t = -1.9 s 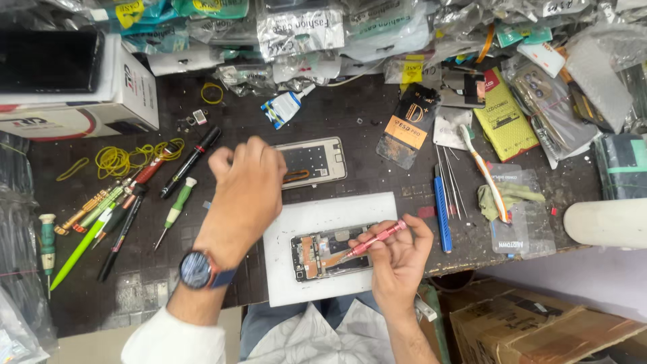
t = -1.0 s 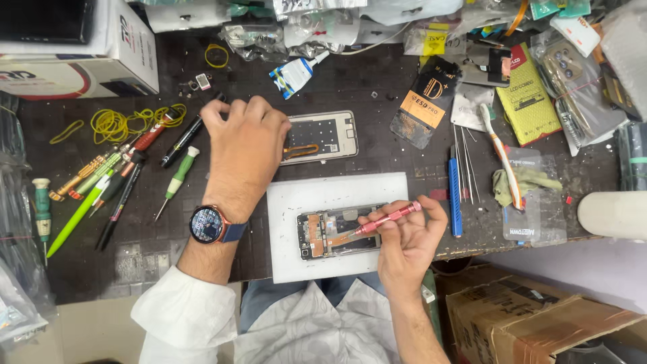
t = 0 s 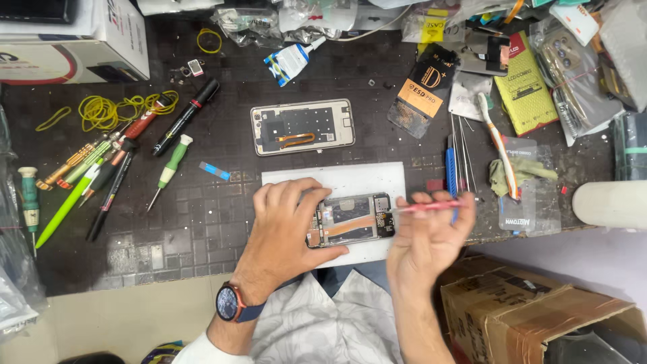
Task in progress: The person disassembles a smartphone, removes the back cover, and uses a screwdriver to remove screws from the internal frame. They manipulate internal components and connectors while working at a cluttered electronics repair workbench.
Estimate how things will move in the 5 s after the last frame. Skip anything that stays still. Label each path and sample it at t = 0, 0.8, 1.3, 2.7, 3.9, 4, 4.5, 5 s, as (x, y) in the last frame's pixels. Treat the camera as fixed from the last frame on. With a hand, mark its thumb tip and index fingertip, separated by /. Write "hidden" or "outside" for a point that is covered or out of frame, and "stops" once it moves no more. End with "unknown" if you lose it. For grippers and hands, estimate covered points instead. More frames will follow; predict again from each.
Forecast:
red precision screwdriver: (427, 206) (423, 218) (414, 221) (406, 216) (413, 214) (412, 216) (417, 217) (422, 214)
right hand: (419, 212)/(469, 195) (406, 220)/(459, 217) (405, 222)/(444, 224) (416, 218)/(433, 212) (420, 218)/(438, 207) (414, 220)/(434, 211) (415, 220)/(451, 216) (414, 215)/(454, 212)

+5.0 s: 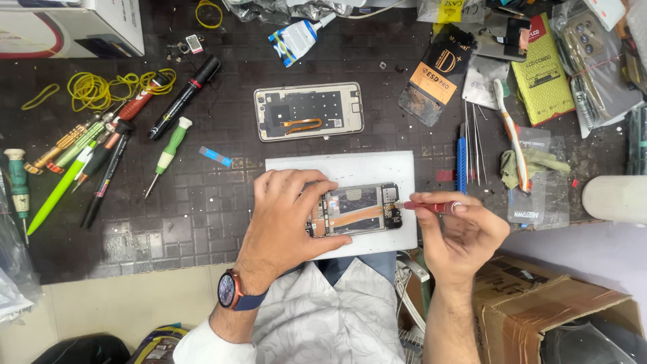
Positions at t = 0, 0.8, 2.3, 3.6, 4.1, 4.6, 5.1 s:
red precision screwdriver: (429, 206) (434, 209) (434, 192) (420, 193) stops
opened smartphone with orange flex cable: (350, 210) (341, 218) stops
left hand: (348, 246)/(333, 189) (337, 252)/(323, 195) (321, 139)/(338, 117) (330, 196)/(330, 189) stops
right hand: (420, 207)/(463, 206) (433, 209)/(476, 206) (430, 193)/(474, 191) (417, 196)/(443, 191) (409, 196)/(419, 198) (415, 194)/(418, 183) (399, 204)/(402, 191)

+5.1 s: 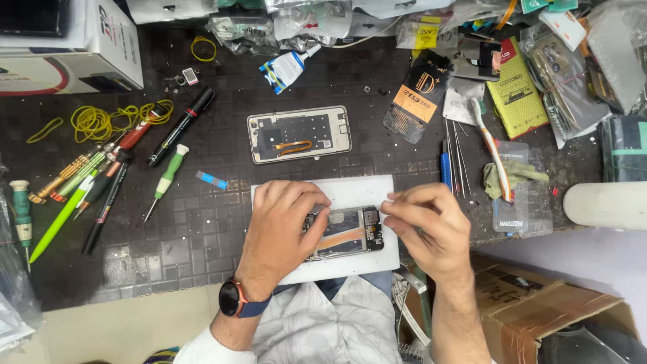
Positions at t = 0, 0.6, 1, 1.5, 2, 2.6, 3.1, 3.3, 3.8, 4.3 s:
right hand: (390, 217)/(391, 205) (396, 209)/(409, 194) (417, 210)/(432, 200) (411, 206)/(415, 198) (407, 211)/(407, 208) (409, 215)/(410, 211) (397, 214)/(417, 203) (402, 212)/(407, 200) (407, 215)/(426, 207) (416, 209)/(420, 199)

